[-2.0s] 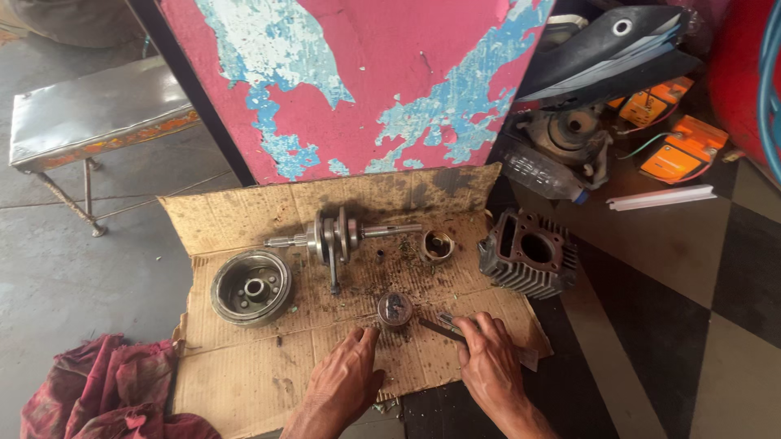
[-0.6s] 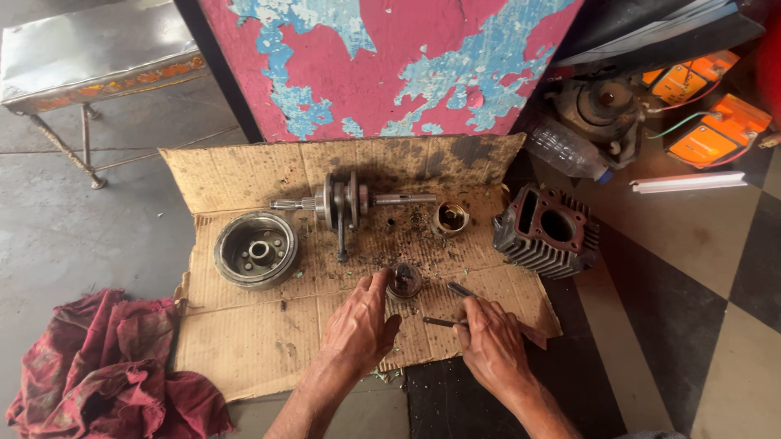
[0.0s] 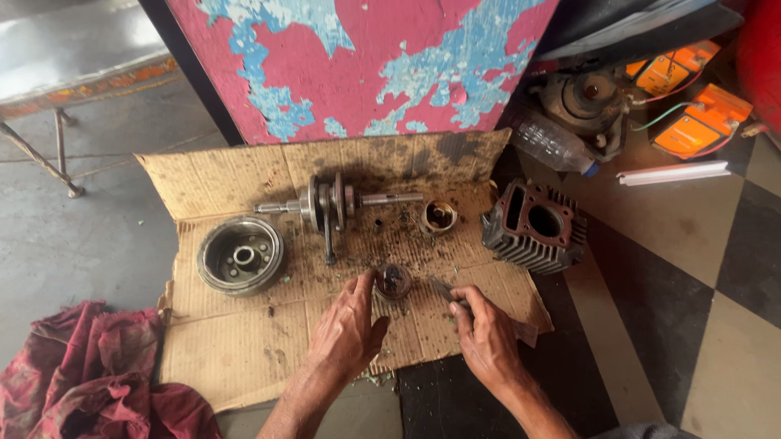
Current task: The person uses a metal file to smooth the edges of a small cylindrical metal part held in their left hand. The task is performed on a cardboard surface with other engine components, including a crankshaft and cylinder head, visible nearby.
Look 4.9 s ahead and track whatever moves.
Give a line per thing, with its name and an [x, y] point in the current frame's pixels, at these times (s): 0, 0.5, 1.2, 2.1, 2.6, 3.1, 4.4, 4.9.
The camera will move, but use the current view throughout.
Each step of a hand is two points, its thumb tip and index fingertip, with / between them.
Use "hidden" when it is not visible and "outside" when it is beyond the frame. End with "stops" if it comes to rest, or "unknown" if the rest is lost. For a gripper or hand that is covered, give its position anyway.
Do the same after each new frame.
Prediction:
thin dark metal file: [453, 298] [448, 302] [444, 302] [437, 304] [438, 307] [431, 306] [435, 310] [438, 309]
left hand: [383, 317]/[367, 271] [379, 320]/[360, 270] [310, 233]/[249, 181] [402, 305]/[373, 254] [403, 305]/[377, 262] [407, 303]/[378, 261] [402, 309]/[376, 266] [402, 303]/[376, 259]
right hand: [454, 307]/[453, 300] [445, 315]/[445, 290] [445, 316]/[444, 291] [435, 316]/[436, 292] [437, 318]/[435, 290] [431, 320]/[427, 292] [433, 323]/[434, 296] [435, 320]/[436, 292]

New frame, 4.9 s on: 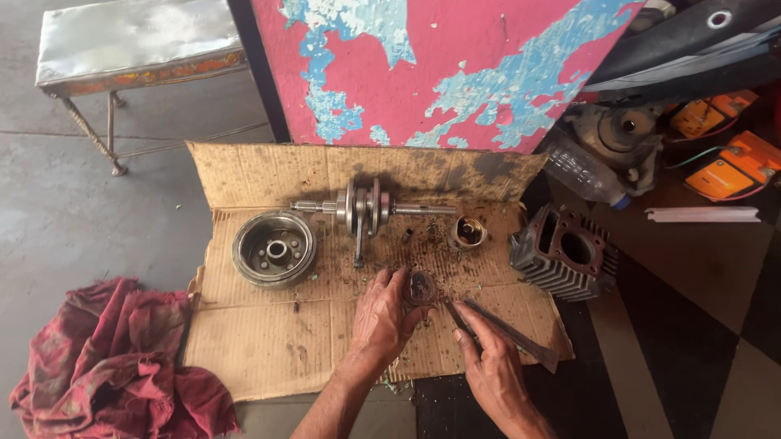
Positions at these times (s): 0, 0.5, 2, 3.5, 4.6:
right hand: [458, 334]/[460, 307] [457, 331]/[458, 302] [445, 311]/[440, 293] [439, 309]/[433, 285] [444, 299]/[435, 282]

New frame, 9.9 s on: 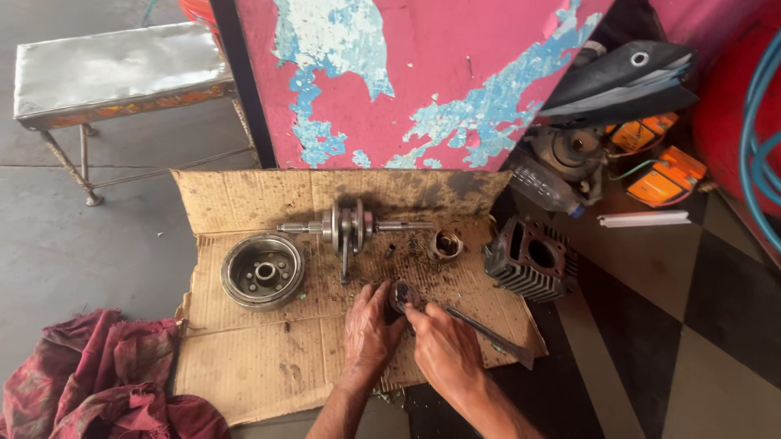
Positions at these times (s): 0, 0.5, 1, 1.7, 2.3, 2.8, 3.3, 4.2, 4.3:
thin dark metal file: [409, 306] [410, 308] [410, 310] [405, 303] [408, 302] [405, 312] [413, 309] [426, 303] [438, 304]
right hand: [425, 328]/[416, 306] [430, 333]/[416, 308] [431, 337]/[417, 312] [415, 322]/[408, 303] [422, 325]/[415, 304] [421, 337]/[413, 312] [421, 316]/[411, 295] [430, 310]/[425, 295] [445, 316]/[441, 298]

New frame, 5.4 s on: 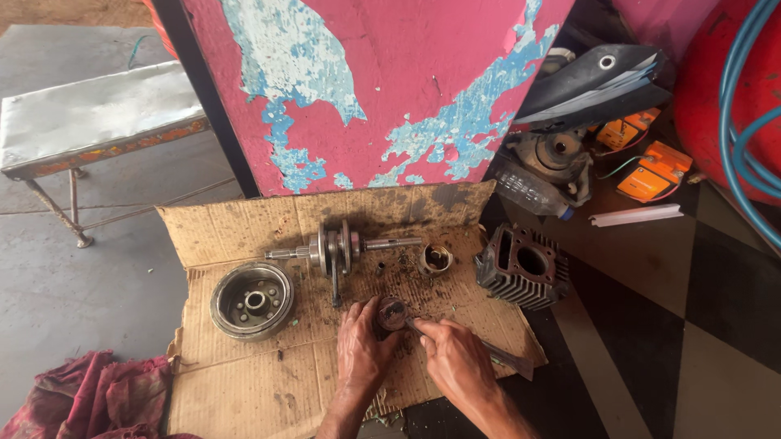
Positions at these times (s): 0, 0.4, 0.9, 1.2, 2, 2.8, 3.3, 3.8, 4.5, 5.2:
small cylindrical metal piston: [393, 315] [394, 314] [389, 318] [388, 316] [389, 319] [390, 318] [394, 319] [391, 322] [392, 321] [384, 294]
thin dark metal file: [414, 324] [408, 313] [409, 325] [408, 323] [403, 317] [404, 310] [409, 317] [412, 320] [398, 323] [446, 337]
left hand: [399, 335]/[374, 297] [398, 332]/[371, 296] [397, 333]/[369, 298] [393, 336]/[370, 298] [400, 338]/[375, 300] [398, 341]/[376, 303] [396, 336]/[373, 300] [403, 339]/[377, 302] [402, 341]/[376, 308] [375, 308]/[375, 279]
right hand: [429, 342]/[422, 325] [428, 327]/[419, 312] [427, 339]/[418, 327] [425, 335]/[417, 323] [422, 330]/[412, 315] [426, 325]/[415, 316] [433, 331]/[420, 317] [432, 321]/[416, 312] [411, 334]/[403, 322] [448, 349]/[445, 327]

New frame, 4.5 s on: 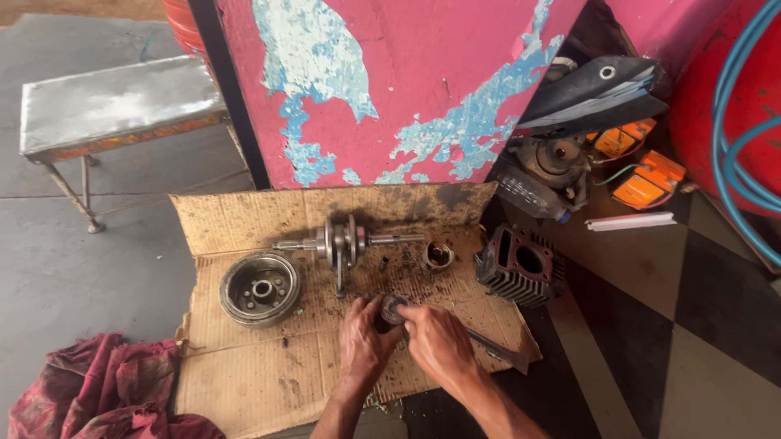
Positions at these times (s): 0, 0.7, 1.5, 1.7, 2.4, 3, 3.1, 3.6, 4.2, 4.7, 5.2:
small cylindrical metal piston: [394, 309] [388, 282] [385, 302] [383, 305] [398, 307] [404, 304] [403, 304] [402, 309] stops
thin dark metal file: [400, 311] [446, 325] [448, 326] [442, 331] [443, 328] [426, 318] [424, 315] [416, 305] [414, 303] stops
left hand: [403, 328]/[379, 296] [379, 296]/[380, 267] [398, 327]/[374, 285] [401, 325]/[365, 281] [413, 328]/[387, 287] [418, 326]/[387, 285] [418, 325]/[386, 288] [409, 328]/[381, 290] [403, 328]/[384, 289] [404, 328]/[379, 289] [405, 330]/[385, 293]
right hand: [412, 321]/[405, 310] [447, 337]/[444, 316] [448, 337]/[445, 314] [446, 343]/[441, 320] [441, 339]/[437, 314] [436, 333]/[428, 311] [432, 328]/[427, 310] [430, 317]/[424, 301] [435, 323]/[423, 302] [435, 322]/[421, 304] [421, 307]/[412, 299]

